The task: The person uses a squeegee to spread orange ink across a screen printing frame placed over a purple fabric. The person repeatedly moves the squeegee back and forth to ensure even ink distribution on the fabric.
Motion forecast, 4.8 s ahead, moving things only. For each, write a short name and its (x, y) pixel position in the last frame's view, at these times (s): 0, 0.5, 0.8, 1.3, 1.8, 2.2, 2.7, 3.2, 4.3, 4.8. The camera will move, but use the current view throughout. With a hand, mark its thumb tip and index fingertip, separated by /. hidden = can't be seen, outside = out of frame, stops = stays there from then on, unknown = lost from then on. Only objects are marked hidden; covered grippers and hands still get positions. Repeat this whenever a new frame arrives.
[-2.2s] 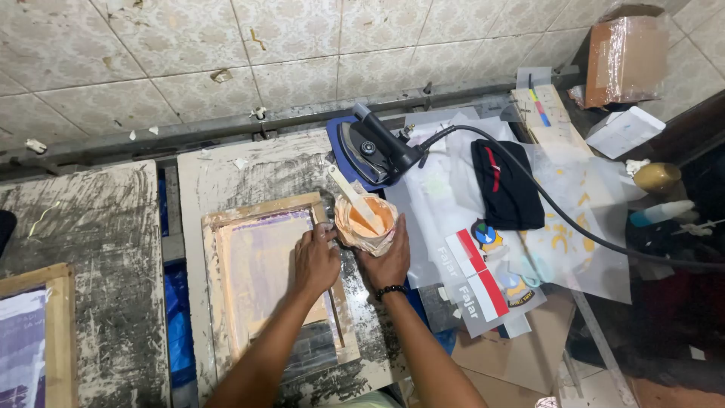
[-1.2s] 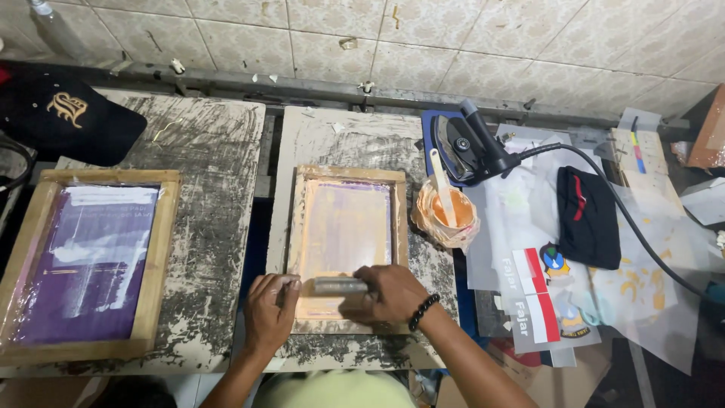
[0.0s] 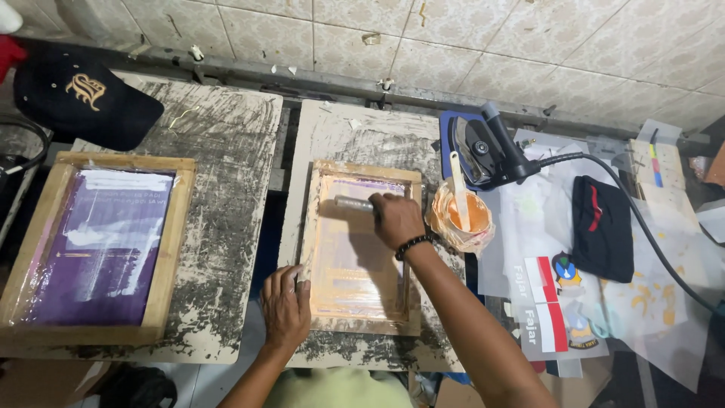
metal-handled squeegee: (365, 206) (357, 263) (356, 300) (373, 207) (365, 251) (362, 198) (358, 279) (363, 253) (360, 263) (366, 269)
right hand: (384, 206)/(373, 209) (369, 270)/(365, 268) (365, 312)/(360, 307) (386, 230)/(384, 215) (374, 253)/(367, 248) (374, 202)/(367, 204) (359, 297)/(365, 283) (369, 265)/(360, 247) (377, 277)/(372, 266) (379, 273)/(365, 261)

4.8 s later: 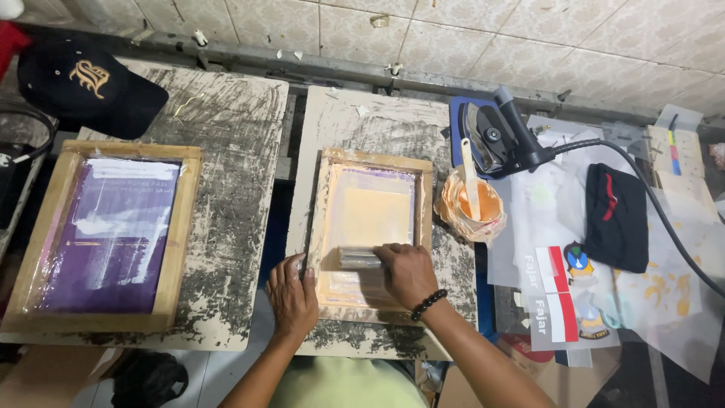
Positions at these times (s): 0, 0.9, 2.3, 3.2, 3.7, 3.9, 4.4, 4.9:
metal-handled squeegee: (373, 258) (366, 274) (376, 195) (373, 226) (378, 187) (374, 186) (373, 283) (375, 217)
right hand: (387, 263)/(373, 250) (374, 288)/(369, 281) (390, 206)/(382, 202) (377, 236)/(369, 226) (393, 199)/(387, 192) (388, 195)/(381, 190) (378, 286)/(374, 282) (377, 218)/(372, 210)

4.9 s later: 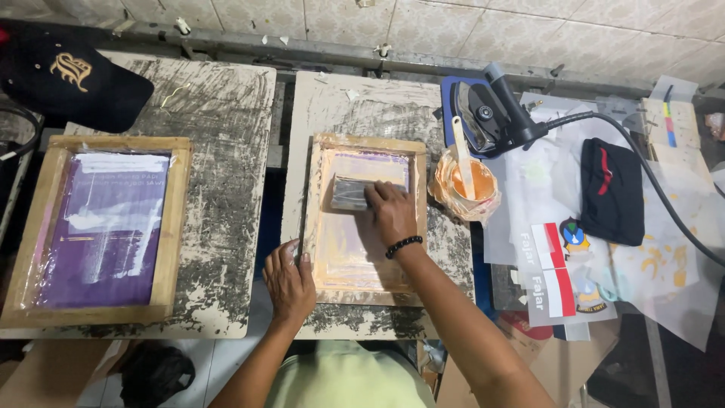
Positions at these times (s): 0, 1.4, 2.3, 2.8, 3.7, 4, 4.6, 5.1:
metal-handled squeegee: (364, 195) (363, 293) (381, 319) stops
left hand: (300, 254)/(299, 242) (300, 255)/(298, 244) (302, 277)/(298, 268) (313, 262)/(301, 254) (309, 277)/(299, 266) (310, 288)/(299, 278) (306, 292)/(297, 285) (300, 318)/(294, 279)
right hand: (371, 202)/(365, 194) (375, 301)/(363, 282) (416, 290)/(429, 279) (438, 274)/(447, 262) (426, 292)/(436, 274) (418, 296)/(428, 279) (413, 306)/(428, 288) (411, 320)/(429, 284)

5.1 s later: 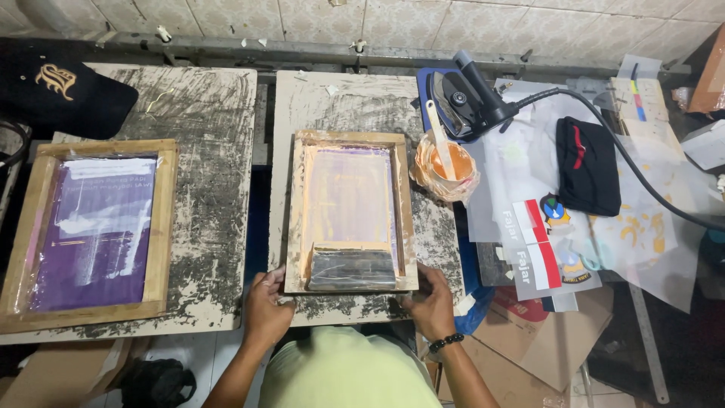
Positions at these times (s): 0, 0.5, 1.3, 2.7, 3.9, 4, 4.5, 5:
left hand: (293, 304)/(285, 268) (279, 268)/(291, 266) (250, 263)/(321, 257) (289, 248)/(300, 245) (283, 253)/(289, 251) (285, 259)/(290, 257) (285, 261)/(290, 258) (276, 256)/(277, 250)
right hand: (401, 297)/(417, 263) (421, 261)/(425, 255) (422, 259)/(425, 253) (423, 258)/(427, 253) (418, 257)/(421, 262) (419, 254)/(420, 264) (409, 255)/(406, 257) (412, 262)/(413, 254)

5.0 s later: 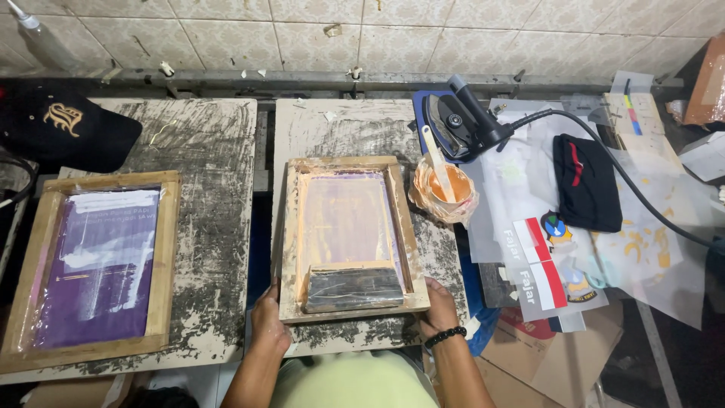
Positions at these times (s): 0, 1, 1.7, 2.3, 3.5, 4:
left hand: (278, 285)/(278, 278) (279, 290)/(278, 278) (279, 294)/(280, 280) (289, 293)/(287, 276) (282, 297)/(280, 281) (281, 303)/(286, 296)
right hand: (415, 285)/(415, 278) (417, 290)/(420, 285) (409, 290)/(409, 281) (416, 288)/(414, 281) (428, 283)/(428, 280) (432, 284)/(427, 282)

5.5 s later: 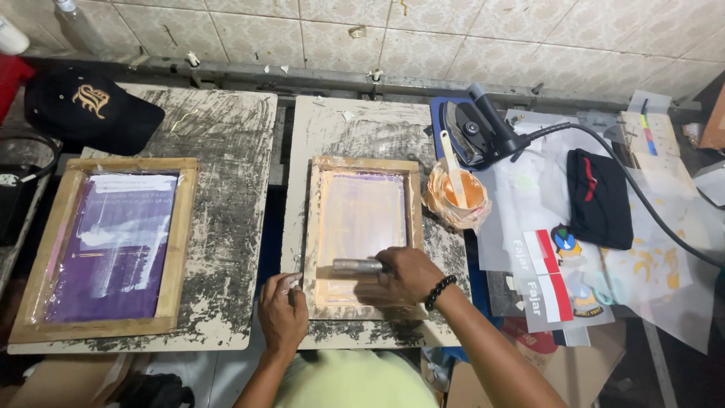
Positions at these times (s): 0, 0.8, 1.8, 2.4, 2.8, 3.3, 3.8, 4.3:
metal-handled squeegee: (368, 266) (363, 230) (360, 264) (371, 237) (363, 212) (362, 188) (362, 263) (364, 217)
left hand: (294, 290)/(299, 276) (307, 270)/(310, 260) stops
right hand: (382, 273)/(375, 266) (378, 243)/(363, 225) (368, 267)/(358, 255) (381, 255)/(381, 246) (371, 224)/(365, 202) (373, 195)/(369, 196) (370, 269)/(358, 258) (365, 229)/(362, 211)

